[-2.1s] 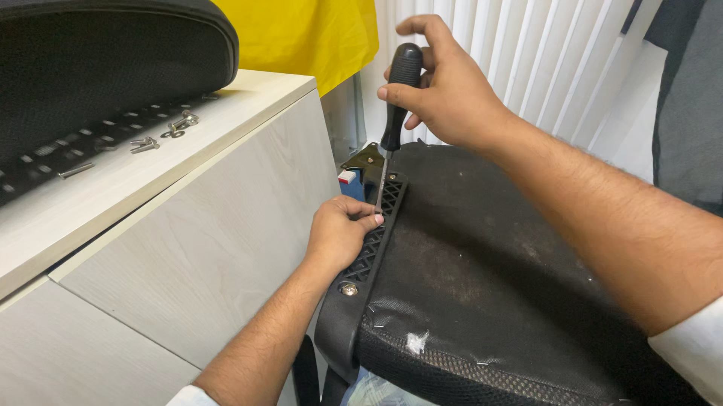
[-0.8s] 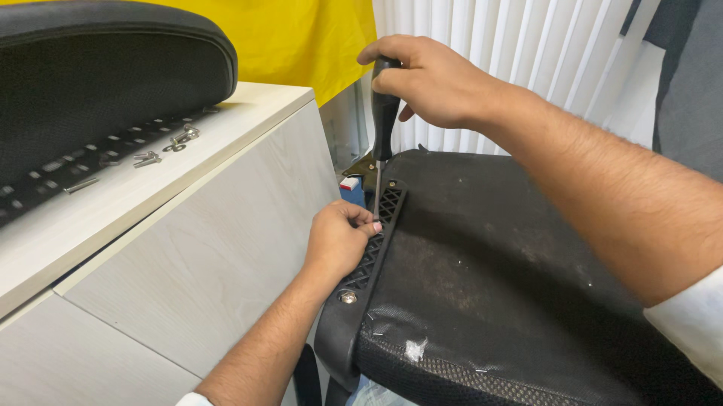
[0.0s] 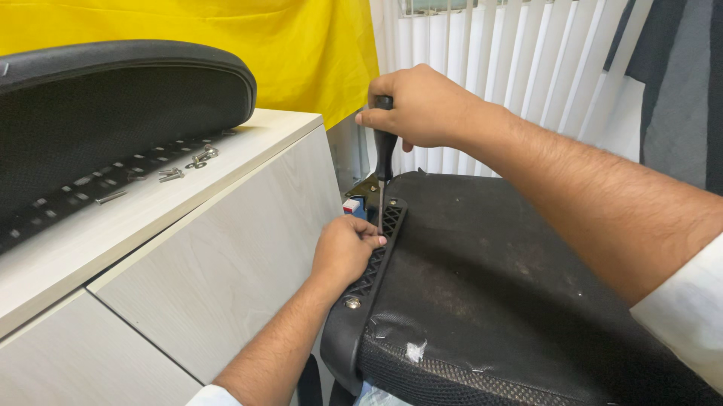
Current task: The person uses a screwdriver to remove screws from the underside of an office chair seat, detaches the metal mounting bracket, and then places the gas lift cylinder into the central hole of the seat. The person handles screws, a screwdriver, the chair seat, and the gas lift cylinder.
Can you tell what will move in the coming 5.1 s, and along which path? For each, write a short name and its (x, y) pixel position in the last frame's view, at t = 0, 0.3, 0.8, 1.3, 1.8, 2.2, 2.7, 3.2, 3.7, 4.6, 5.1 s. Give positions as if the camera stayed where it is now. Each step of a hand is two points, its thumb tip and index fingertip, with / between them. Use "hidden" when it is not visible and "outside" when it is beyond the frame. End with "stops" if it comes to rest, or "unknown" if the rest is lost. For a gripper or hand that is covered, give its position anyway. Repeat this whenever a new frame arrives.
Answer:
right hand: (367, 120)/(375, 109) (376, 113)/(369, 78) (387, 116)/(384, 99) (379, 113)/(379, 92) (386, 112)/(397, 94) (374, 120)/(403, 109) (370, 117)/(381, 111) (375, 119)/(385, 106) (378, 119)/(375, 101) (382, 117)/(411, 117) (380, 113)/(386, 108)

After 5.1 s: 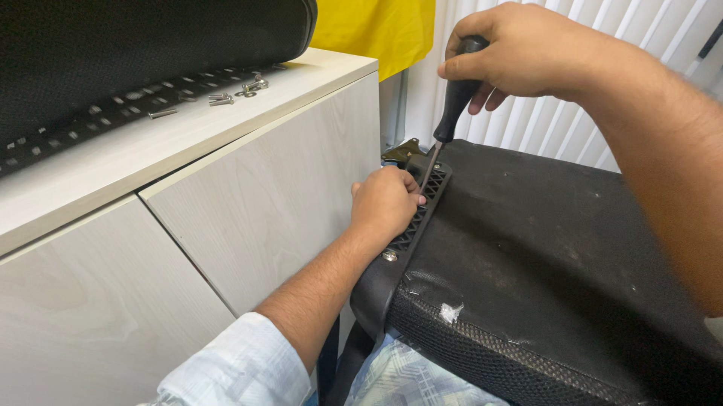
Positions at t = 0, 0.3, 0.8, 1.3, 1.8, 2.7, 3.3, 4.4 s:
right hand: (452, 66)/(456, 63) (450, 73)/(455, 64) (448, 71)/(482, 74) (460, 73)/(489, 82) (453, 83)/(480, 77) (454, 83)/(464, 66) (460, 75)/(468, 65) (457, 79)/(488, 89)

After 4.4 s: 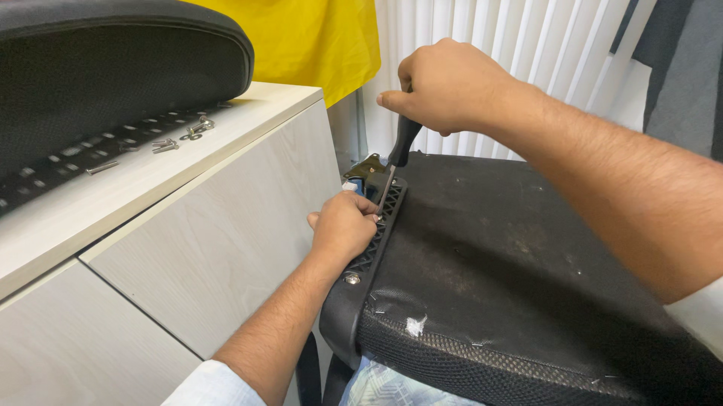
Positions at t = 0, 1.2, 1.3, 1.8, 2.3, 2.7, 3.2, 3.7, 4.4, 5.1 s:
right hand: (392, 99)/(423, 104) (391, 89)/(430, 101) (399, 106)/(428, 102) (379, 94)/(416, 101) (380, 110)/(411, 104) (390, 119)/(388, 91) (395, 108)/(393, 80) (392, 107)/(414, 101) (393, 107)/(385, 82) (394, 105)/(405, 86)

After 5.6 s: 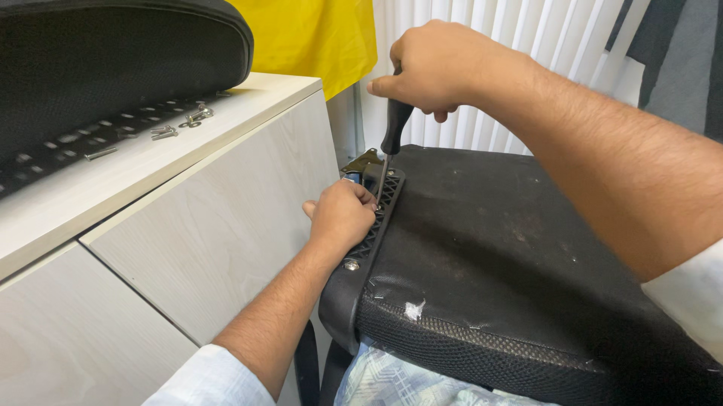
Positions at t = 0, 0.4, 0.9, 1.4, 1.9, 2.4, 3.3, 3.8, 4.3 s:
right hand: (379, 87)/(420, 93) (396, 112)/(383, 96) (379, 96)/(418, 97) (374, 90)/(419, 92) (373, 102)/(394, 87) (379, 103)/(393, 88) (371, 84)/(416, 99) (370, 100)/(404, 87) (388, 99)/(392, 90)

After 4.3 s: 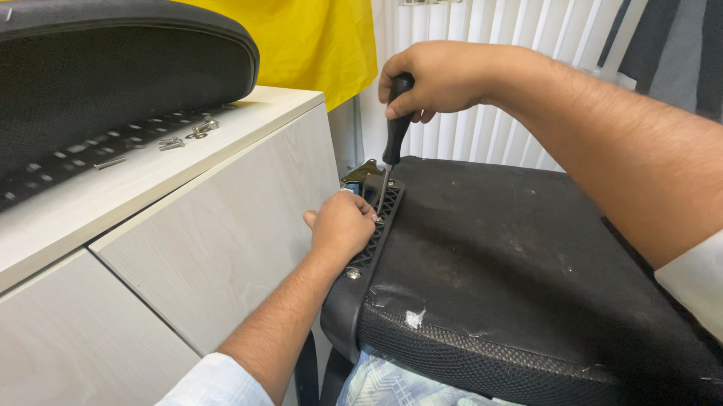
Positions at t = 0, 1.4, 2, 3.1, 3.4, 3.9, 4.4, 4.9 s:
right hand: (389, 111)/(392, 103) (383, 114)/(407, 106) (388, 119)/(402, 107) (411, 127)/(410, 93) (392, 123)/(406, 111) (394, 126)/(393, 105) (382, 108)/(425, 116) (388, 119)/(413, 112)

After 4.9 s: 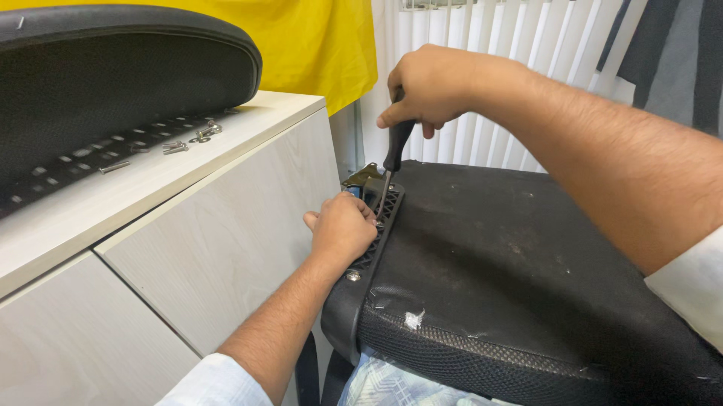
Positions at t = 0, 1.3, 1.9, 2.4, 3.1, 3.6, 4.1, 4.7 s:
right hand: (387, 122)/(412, 115) (380, 111)/(416, 118) (371, 111)/(405, 113) (384, 120)/(389, 112) (388, 125)/(391, 112) (381, 123)/(381, 93) (382, 122)/(392, 102) (391, 129)/(411, 105)

